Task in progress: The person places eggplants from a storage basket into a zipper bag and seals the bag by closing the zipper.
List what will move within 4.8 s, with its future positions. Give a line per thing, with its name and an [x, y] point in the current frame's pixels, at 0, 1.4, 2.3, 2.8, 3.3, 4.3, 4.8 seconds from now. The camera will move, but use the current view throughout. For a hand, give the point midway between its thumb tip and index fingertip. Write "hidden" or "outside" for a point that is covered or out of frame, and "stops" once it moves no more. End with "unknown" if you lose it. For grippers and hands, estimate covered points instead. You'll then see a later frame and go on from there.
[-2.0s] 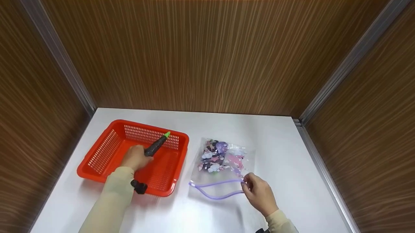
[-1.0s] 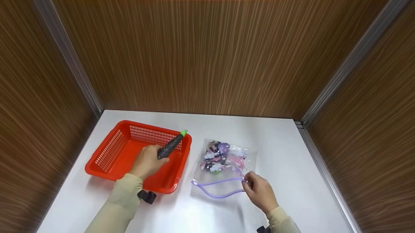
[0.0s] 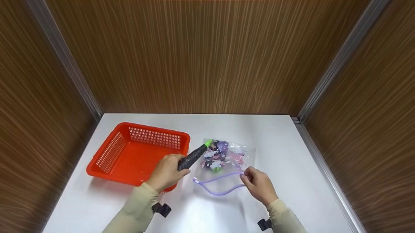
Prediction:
dark purple eggplant with green stem: [193, 157] [212, 178] [217, 187] [221, 186] [223, 183] [225, 179] [226, 177]
left hand: [192, 163] [208, 182] [213, 191] [218, 189] [221, 187] [221, 180] [224, 179]

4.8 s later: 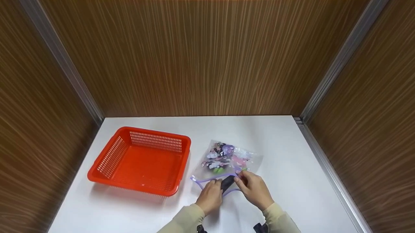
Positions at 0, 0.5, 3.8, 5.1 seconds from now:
dark purple eggplant with green stem: [228, 182] [228, 179] hidden [236, 168]
left hand: [225, 184] [228, 180] [230, 173] [229, 185]
right hand: [240, 178] [240, 178] [240, 188] [252, 175]

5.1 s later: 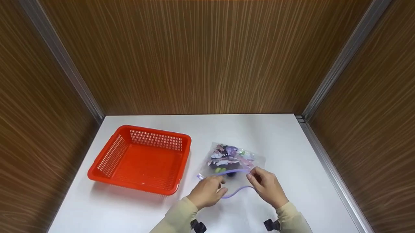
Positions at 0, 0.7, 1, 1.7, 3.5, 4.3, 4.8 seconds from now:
clear cartoon-printed zipper bag: [233, 168] [237, 170] [237, 169] [237, 169] [245, 168] [245, 169] [244, 171]
left hand: [229, 185] [213, 183] stops
right hand: [252, 175] [260, 171] [261, 171] [263, 172] [225, 182] stops

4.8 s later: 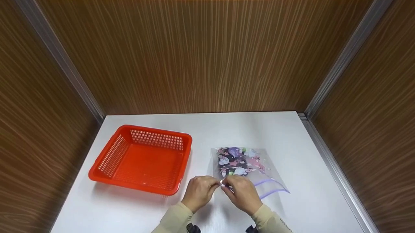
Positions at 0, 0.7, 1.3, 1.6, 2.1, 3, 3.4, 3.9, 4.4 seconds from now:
clear cartoon-printed zipper bag: [245, 170] [243, 171] [241, 171] [239, 170] [239, 170] [232, 167] [230, 166] stops
left hand: [223, 183] [217, 180] [213, 179] [212, 179] [211, 179] [205, 176] [203, 174] stops
right hand: [226, 184] [229, 185] [235, 188] [237, 189] [242, 189] [251, 187] [258, 185] [268, 183] [274, 181]

